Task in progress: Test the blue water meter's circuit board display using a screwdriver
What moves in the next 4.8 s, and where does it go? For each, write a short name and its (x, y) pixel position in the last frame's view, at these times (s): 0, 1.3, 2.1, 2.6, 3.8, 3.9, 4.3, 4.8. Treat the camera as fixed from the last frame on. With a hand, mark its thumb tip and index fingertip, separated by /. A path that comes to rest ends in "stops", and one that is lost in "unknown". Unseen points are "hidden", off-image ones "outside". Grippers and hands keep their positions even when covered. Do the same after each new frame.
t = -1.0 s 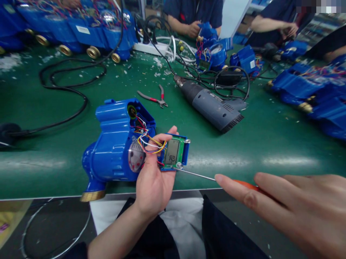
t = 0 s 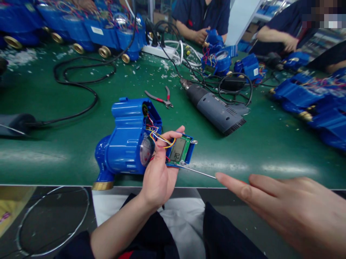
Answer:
orange-handled screwdriver: (214, 177) (217, 171) (219, 178) (216, 182) (231, 184) (232, 186) (230, 184) (233, 181)
left hand: (158, 140)/(179, 138) (177, 152)/(180, 129) (195, 170)/(170, 146) (186, 167)/(170, 145) (185, 167)/(162, 142) (185, 166)/(164, 143) (187, 167)/(167, 145) (185, 168)/(165, 143)
right hand: (268, 194)/(220, 179) (255, 177)/(223, 169) (266, 189)/(221, 177) (262, 197)/(222, 182) (255, 205)/(218, 183) (256, 200)/(216, 183) (261, 197)/(218, 181) (260, 197)/(221, 178)

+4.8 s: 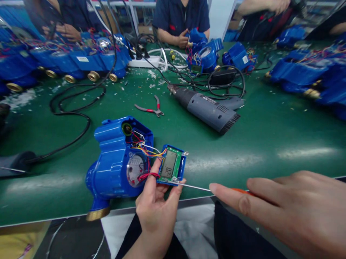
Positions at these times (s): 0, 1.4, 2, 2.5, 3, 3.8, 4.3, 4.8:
orange-handled screwdriver: (230, 191) (202, 190) (199, 192) (198, 193) (197, 196) (208, 204) (199, 195) (206, 207)
LCD circuit board in blue tray: (171, 165) (171, 166) (171, 166) (171, 167) (170, 167) (171, 168) (171, 170) (169, 171)
right hand: (264, 206)/(214, 190) (230, 199)/(206, 191) (221, 203)/(201, 192) (220, 203)/(200, 192) (220, 205)/(200, 194) (210, 212)/(194, 199) (223, 205)/(201, 195) (217, 213)/(199, 200)

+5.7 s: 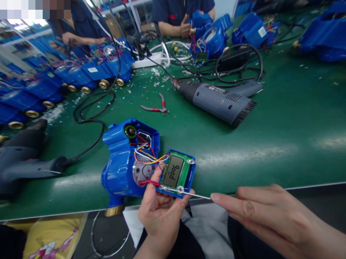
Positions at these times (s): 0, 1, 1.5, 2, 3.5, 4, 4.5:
orange-handled screwdriver: (211, 199) (220, 209) (219, 211) (219, 211) (217, 217) (216, 218) (233, 202)
LCD circuit board in blue tray: (177, 173) (175, 173) (175, 172) (175, 172) (174, 169) stops
left hand: (191, 187)/(163, 166) (189, 186)/(159, 168) (189, 185)/(159, 167) (189, 185)/(158, 166) (189, 181)/(157, 162) stops
right hand: (240, 212)/(213, 196) (222, 218)/(201, 203) (220, 218)/(201, 204) (221, 221)/(203, 205) (227, 226)/(207, 207) (227, 223)/(207, 206) (239, 219)/(226, 186)

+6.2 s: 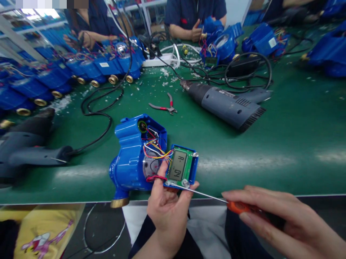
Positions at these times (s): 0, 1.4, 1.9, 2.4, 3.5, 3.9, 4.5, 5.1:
orange-handled screwdriver: (230, 205) hidden (224, 215) hidden (174, 181) (172, 179) (173, 177) (173, 181)
LCD circuit board in blue tray: (182, 167) (181, 164) (185, 167) (185, 166) (184, 155) (185, 153) (184, 150) (185, 149)
left hand: (195, 181)/(166, 162) (194, 178)/(166, 157) (166, 176)/(165, 161) (168, 173)/(164, 160) (168, 176)/(171, 162) (178, 183)/(173, 165) (194, 180)/(175, 166) (192, 183)/(174, 167)

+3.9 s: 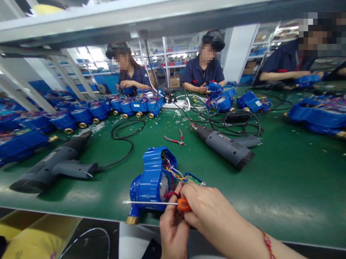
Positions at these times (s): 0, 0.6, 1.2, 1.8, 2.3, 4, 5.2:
orange-handled screwdriver: (179, 204) (181, 201) (180, 205) (186, 203) (184, 203) hidden (227, 189)
LCD circuit board in blue tray: (191, 181) (190, 179) (191, 178) (189, 179) (189, 180) (192, 195) (189, 194)
left hand: (185, 208)/(181, 191) (198, 210)/(182, 193) (196, 213)/(181, 193) (199, 209)/(186, 189) (198, 208)/(182, 187) (201, 206)/(185, 187) (203, 209)/(179, 184)
right hand: (190, 206)/(184, 205) (193, 210)/(187, 207) (187, 206)/(185, 202) (191, 202)/(188, 207) (190, 202)/(191, 207) unknown

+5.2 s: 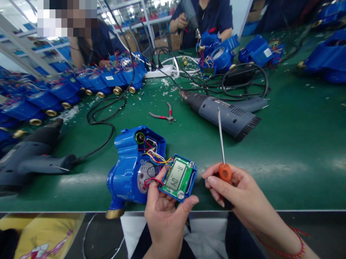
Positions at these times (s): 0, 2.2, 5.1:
left hand: (195, 193)/(165, 169) (193, 184)/(167, 166) (186, 188)/(168, 165)

